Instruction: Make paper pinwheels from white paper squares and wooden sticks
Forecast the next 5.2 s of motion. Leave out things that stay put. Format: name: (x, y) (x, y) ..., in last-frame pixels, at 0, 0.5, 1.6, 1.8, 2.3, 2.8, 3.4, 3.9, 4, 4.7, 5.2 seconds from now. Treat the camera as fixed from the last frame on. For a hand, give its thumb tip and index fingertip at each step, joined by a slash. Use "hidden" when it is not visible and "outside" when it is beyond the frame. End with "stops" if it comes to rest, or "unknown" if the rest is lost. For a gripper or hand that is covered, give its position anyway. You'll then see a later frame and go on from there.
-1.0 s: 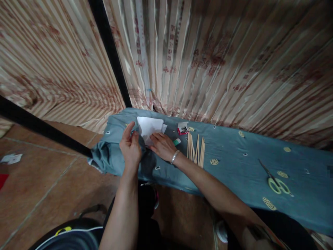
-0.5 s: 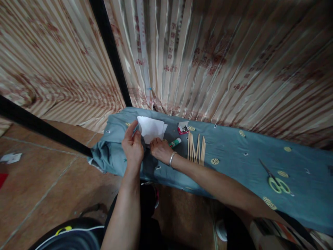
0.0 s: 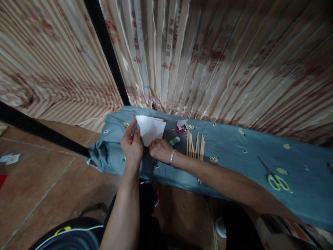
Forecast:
white paper square: (151, 130) (199, 145) (236, 168) (236, 167) (238, 168) (236, 166) (235, 166) (235, 166) (239, 165) (230, 166) (231, 165)
bunch of wooden sticks: (195, 147) (195, 147) (192, 143) (187, 142) (187, 147) stops
left hand: (139, 129)/(137, 122) (181, 138)/(180, 128) (196, 163)/(203, 155) (191, 161)/(197, 153) (219, 174)/(221, 174) (216, 170)/(217, 161) (214, 169)/(217, 161) (217, 169)/(221, 161) (227, 181)/(235, 174) (228, 199)/(232, 180) unknown
right hand: (153, 148)/(153, 150) (216, 159)/(211, 156) (249, 184)/(241, 178) (249, 182)/(241, 176) (248, 183)/(242, 177) (243, 172)/(242, 165) (243, 173)/(238, 168) stops

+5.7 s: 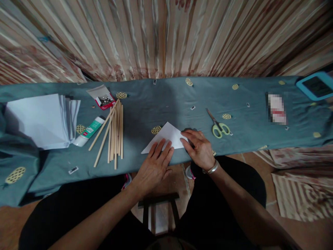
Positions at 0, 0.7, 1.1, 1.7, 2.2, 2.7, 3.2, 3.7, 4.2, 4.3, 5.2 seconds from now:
white paper square: (166, 137) (169, 139) (169, 141) (181, 123) (169, 129) (166, 126) (160, 129) (160, 129) (160, 128) (160, 129) (166, 148)
left hand: (171, 168)/(174, 150) (150, 172)/(156, 155) (146, 177)/(148, 161) (166, 163)/(176, 152) (169, 150)/(176, 148) (162, 146)/(171, 145) (173, 152)/(178, 151) (172, 152)/(175, 154) (171, 152)/(173, 154) (170, 153)/(173, 154) (153, 164)/(162, 163)
right hand: (181, 140)/(180, 134) (195, 143)/(193, 134) (199, 143)/(194, 135) (196, 141)/(195, 142) (188, 152)/(188, 143) (182, 150)/(181, 149) (178, 155)/(176, 156) (180, 153)/(177, 155) (184, 155)/(181, 157) (186, 156)/(182, 155) (184, 162)/(177, 160)

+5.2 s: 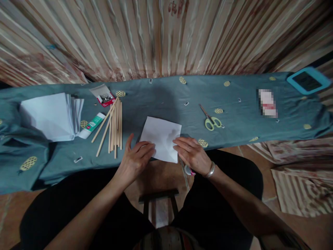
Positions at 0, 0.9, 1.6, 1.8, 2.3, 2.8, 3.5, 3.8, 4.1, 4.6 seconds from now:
white paper square: (161, 139) (151, 132) (148, 130) (149, 130) (149, 130) (150, 130) (153, 132) (152, 133) (150, 133) (172, 143)
left hand: (149, 153)/(157, 152) (144, 148)/(143, 136) (160, 155)/(159, 139) (161, 156)/(159, 140) (160, 156)/(159, 140) (160, 157)/(159, 140) (137, 174)/(141, 159) (136, 174)/(140, 160) (138, 173)/(137, 157) (150, 155)/(141, 132)
right hand: (177, 151)/(171, 150) (160, 126)/(160, 128) (157, 122)/(157, 124) (157, 122)/(157, 124) (157, 122)/(157, 123) (155, 130)/(160, 114) (178, 123)/(179, 112) (176, 124)/(174, 116) (170, 132)/(168, 127) (185, 128)/(180, 126)

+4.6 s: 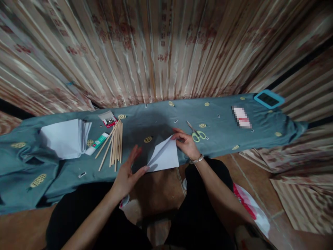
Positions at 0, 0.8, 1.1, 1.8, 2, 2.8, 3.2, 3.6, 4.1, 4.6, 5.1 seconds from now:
white paper square: (164, 154) (161, 141) (149, 131) (137, 120) (133, 118) (155, 130) (157, 132) (158, 134) (155, 133) (151, 132) (144, 124)
green-handled scissors: (196, 133) (194, 130) (194, 132) (174, 124) (164, 126) (178, 130) (181, 124) (179, 126) (178, 126) (176, 127) (173, 132)
left hand: (146, 164)/(139, 146) (158, 147)/(156, 146) (149, 140)/(146, 137) (137, 131)/(135, 127) (136, 129)/(134, 125) (147, 135)/(148, 135) (150, 135)/(149, 137) (151, 136)/(149, 136) (146, 133)/(146, 130) (144, 135)/(144, 130) (135, 129)/(133, 123)
right hand: (175, 142)/(171, 140) (191, 135)/(192, 127) (196, 136)/(194, 131) (173, 128)/(173, 129) (162, 126)/(163, 129) (172, 133)/(176, 127) (177, 121)/(175, 126) (172, 128)/(174, 126) (171, 127)/(172, 126) (168, 129)/(171, 129) (168, 131)/(166, 134)

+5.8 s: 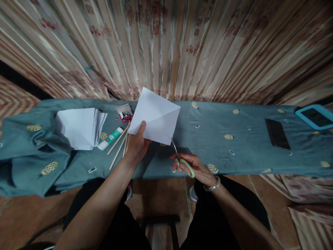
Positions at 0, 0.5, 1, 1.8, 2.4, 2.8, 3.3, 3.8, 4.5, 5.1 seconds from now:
white paper square: (155, 116) (156, 117) (157, 117) (159, 118) (158, 118) (157, 118) (157, 117) (161, 121) (162, 122) (163, 124)
left hand: (144, 122)/(143, 115) (146, 123)/(144, 115) (147, 124)/(143, 115) (148, 125)/(145, 117) (148, 125)/(146, 117) (147, 124)/(143, 115) (147, 123)/(143, 115) (151, 126)/(148, 118) (151, 127)/(148, 119) (153, 128)/(151, 122)

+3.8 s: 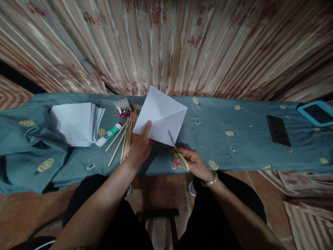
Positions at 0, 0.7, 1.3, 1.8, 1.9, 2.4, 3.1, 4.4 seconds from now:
white paper square: (161, 117) (162, 118) (164, 120) (165, 122) stops
left hand: (150, 122)/(148, 114) (151, 123)/(148, 115) (152, 125)/(150, 118) (156, 126)/(153, 120) (156, 126)/(153, 120) (156, 127)/(153, 120) (157, 126)/(154, 121) (159, 126)/(155, 120)
right hand: (174, 160)/(169, 156) (173, 161)/(171, 157) (174, 161)/(173, 157) (174, 160)/(176, 158) (174, 160)/(177, 159) (174, 159)/(177, 160) (177, 157)/(178, 160) (176, 159)/(175, 158)

